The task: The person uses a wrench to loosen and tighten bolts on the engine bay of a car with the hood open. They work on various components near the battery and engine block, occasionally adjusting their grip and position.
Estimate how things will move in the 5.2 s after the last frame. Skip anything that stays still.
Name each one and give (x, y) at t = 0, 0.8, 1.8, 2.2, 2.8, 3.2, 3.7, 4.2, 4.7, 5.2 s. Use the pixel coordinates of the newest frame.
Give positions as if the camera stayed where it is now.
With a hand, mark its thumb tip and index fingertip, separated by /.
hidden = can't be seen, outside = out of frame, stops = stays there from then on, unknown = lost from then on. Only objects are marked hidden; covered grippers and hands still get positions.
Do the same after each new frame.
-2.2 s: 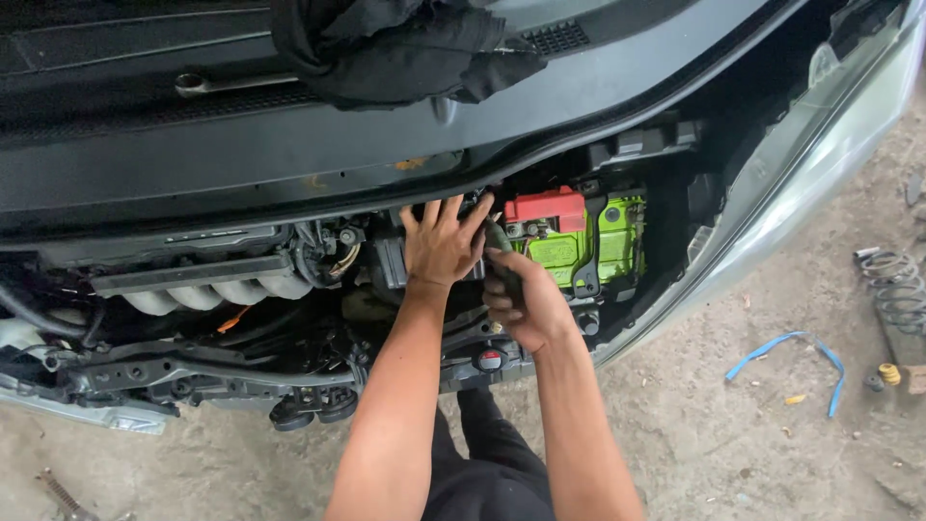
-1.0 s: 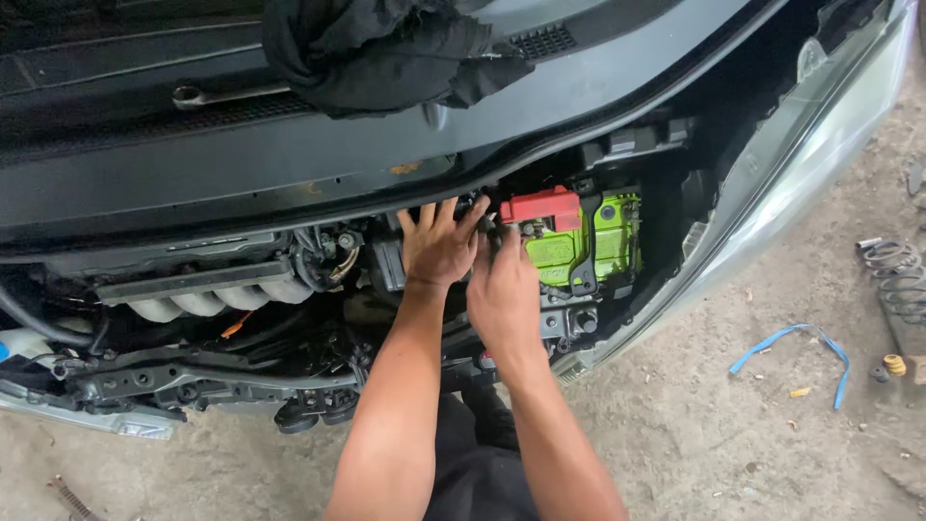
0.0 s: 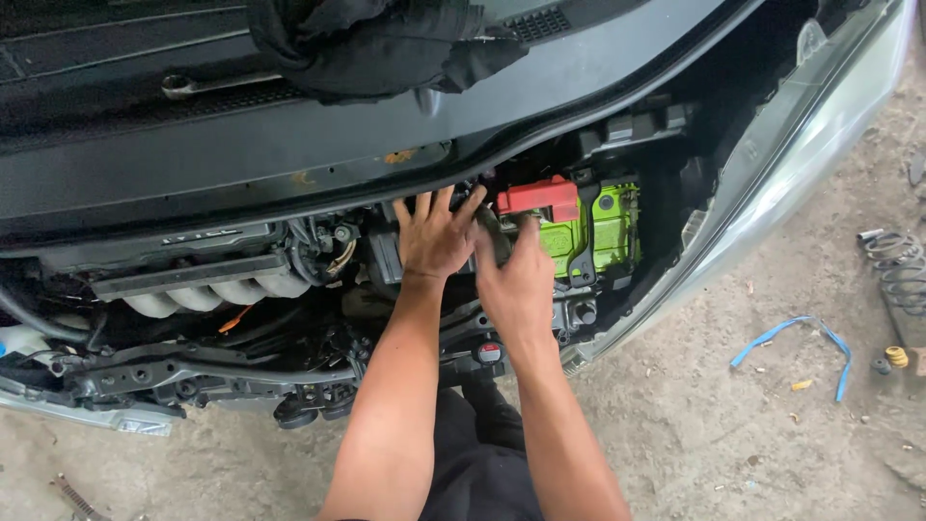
green-handled screwdriver: (493, 234) (487, 238) (490, 229) (489, 224) (492, 236) (500, 237) (554, 260) (543, 235) (533, 222) (516, 220)
left hand: (466, 215)/(481, 185) (466, 218)/(480, 191) (466, 216)/(481, 188) (466, 215)/(481, 187) (470, 212)/(483, 190) (479, 213)/(482, 190) (486, 201)/(483, 175) (490, 173)/(486, 161) (483, 170)/(480, 162) (480, 170)/(473, 163)
right hand: (477, 232)/(505, 227) (459, 252)/(498, 229) (488, 223)/(489, 259) (486, 229)/(497, 254) (476, 248)/(513, 224) (478, 239)/(510, 223) (545, 275)/(557, 248) (533, 247)/(539, 218) (526, 235)/(529, 212) (510, 220)/(527, 203)

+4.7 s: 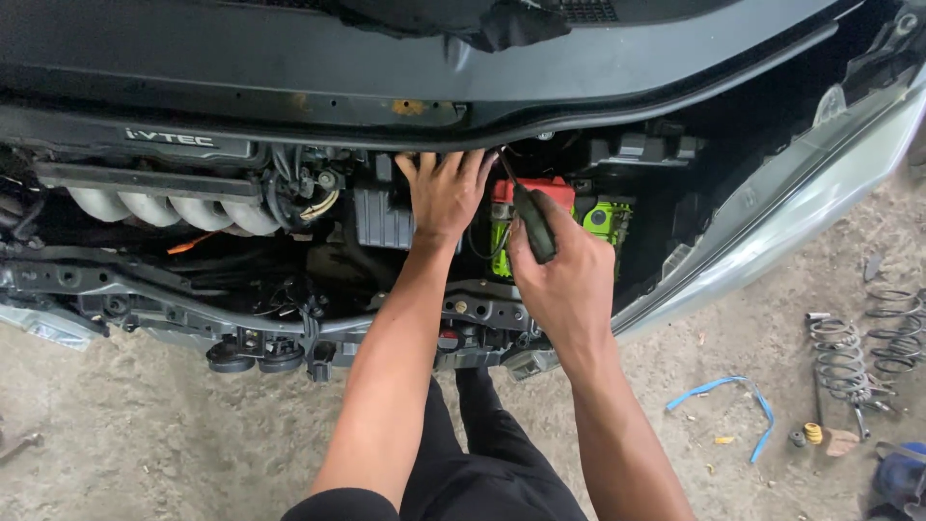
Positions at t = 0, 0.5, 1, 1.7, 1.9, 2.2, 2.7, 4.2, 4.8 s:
green-handled screwdriver: (527, 211) (512, 203) (503, 194) (514, 184) (509, 192) (512, 195) (515, 187) (544, 220) (585, 215)
left hand: (487, 151)/(486, 142) (483, 152)/(478, 142) (484, 150)/(478, 144) (486, 144)/(479, 139) (485, 144)/(478, 141) (485, 149)/(478, 139) (486, 145)/(478, 138) (493, 161)/(494, 141) (539, 152)/(544, 140)
right hand: (517, 223)/(525, 200) (505, 202)/(527, 189) (497, 200)/(519, 188) (497, 184)/(534, 177) (500, 210)/(524, 182) (506, 210)/(518, 187) (510, 197)/(525, 192) (553, 228)/(560, 235) (586, 226)/(596, 223)

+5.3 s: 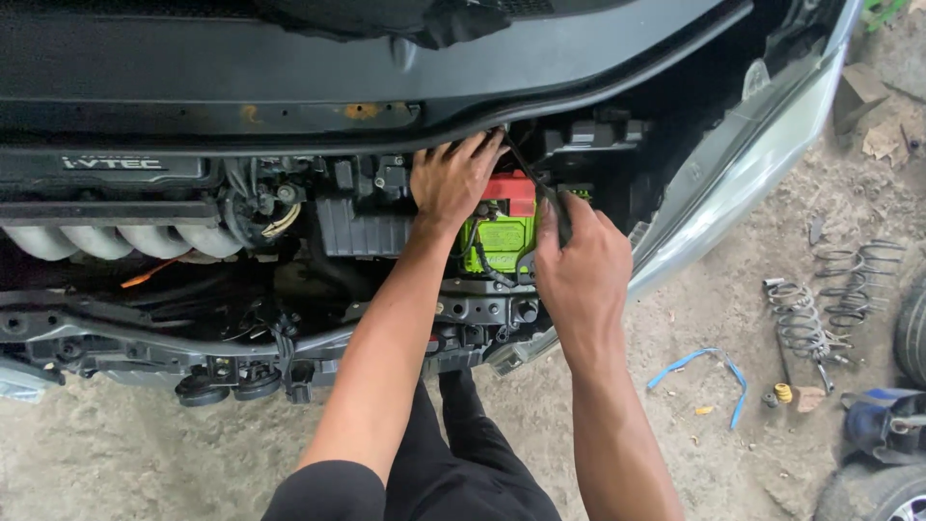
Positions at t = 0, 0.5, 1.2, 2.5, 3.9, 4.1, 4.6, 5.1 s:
green-handled screwdriver: (543, 190) (538, 178) (537, 169) (505, 263) (378, 241) (374, 249) (391, 263) (396, 270)
left hand: (498, 144)/(501, 135) (498, 141)/(498, 135) (496, 141)/(498, 136) (416, 201)/(391, 176) (377, 192)/(364, 173) (376, 190)/(356, 166) (381, 192)/(351, 162) (391, 194)/(359, 165)
right hand: (543, 203)/(554, 196) (533, 208)/(566, 178) (555, 140)/(577, 154) (497, 265)/(519, 253) (375, 256)/(400, 241) (354, 271)/(394, 250) (390, 299)/(414, 267) (382, 282)/(405, 266)

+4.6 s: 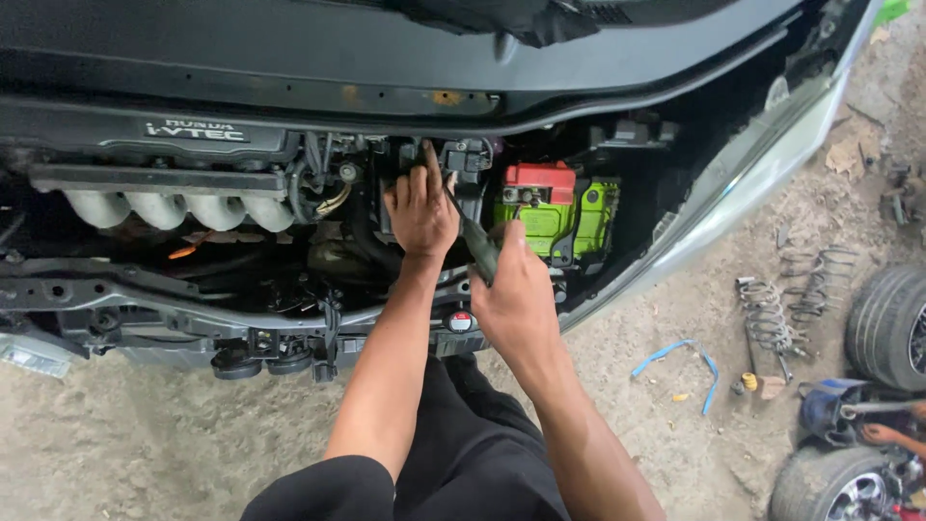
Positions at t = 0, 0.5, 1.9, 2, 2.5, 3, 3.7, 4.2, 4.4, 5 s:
green-handled screwdriver: (473, 236) (489, 240) (521, 177) (510, 173) (509, 191) (503, 245) (632, 236) (599, 230) (605, 231) (606, 191)
left hand: (454, 173)/(427, 144) (462, 175)/(435, 147) (469, 156)/(458, 147) (469, 155)/(458, 148) (471, 156)/(462, 146) (470, 158)/(472, 140) (542, 208)/(525, 189) (539, 201)/(526, 179) (536, 204)/(514, 179) (538, 192)/(528, 190)
right hand: (471, 268)/(493, 240) (476, 250)/(495, 237) (504, 162)/(523, 164) (498, 183)/(516, 162) (518, 196)/(512, 200) (490, 264)/(506, 247) (634, 251)/(641, 230) (604, 246)/(605, 225) (606, 249)/(612, 230) (606, 190)/(619, 180)

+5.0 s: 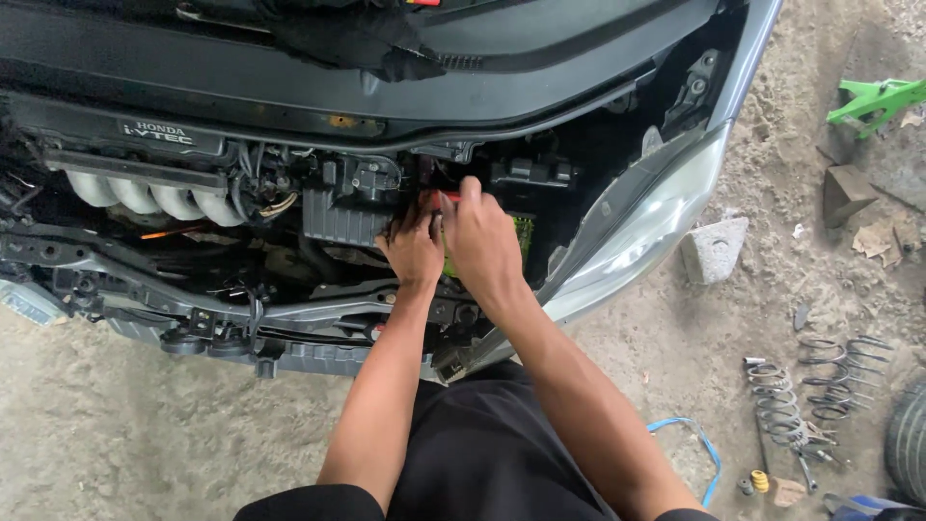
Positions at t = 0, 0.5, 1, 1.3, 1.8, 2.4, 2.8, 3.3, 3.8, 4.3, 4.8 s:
green-handled screwdriver: (450, 204) hidden hidden hidden (461, 283) (903, 139) outside outside outside outside outside
left hand: (439, 213)/(434, 212) (429, 220)/(430, 226) (423, 223)/(417, 225) (430, 220)/(424, 209) (429, 231)/(428, 205) (721, 136)/(719, 94) (733, 97)/(729, 55) (713, 101)/(709, 83) (720, 90)/(717, 67) stops
right hand: (446, 202)/(466, 197) (425, 220)/(444, 196) (424, 234)/(432, 208) (434, 206)/(458, 200) (440, 299)/(467, 270) (907, 138)/outside outside (890, 25)/outside outside outside outside

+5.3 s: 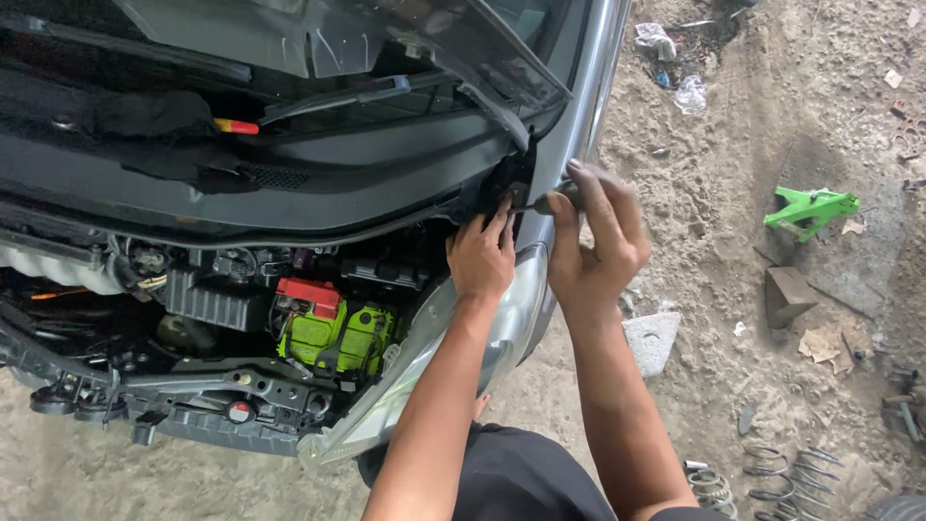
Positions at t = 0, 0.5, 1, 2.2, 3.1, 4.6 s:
green-handled screwdriver: (546, 204) (575, 198) (554, 204) (557, 185) (548, 185) (572, 218)
left hand: (510, 219)/(509, 199) (513, 218)/(492, 185) (514, 219)/(493, 188) (513, 220)/(493, 194) stops
right hand: (554, 188)/(575, 162) (588, 203)/(610, 178) (568, 210)/(581, 186) (562, 165)/(584, 132) (560, 163)/(581, 128) (568, 200)/(607, 216)

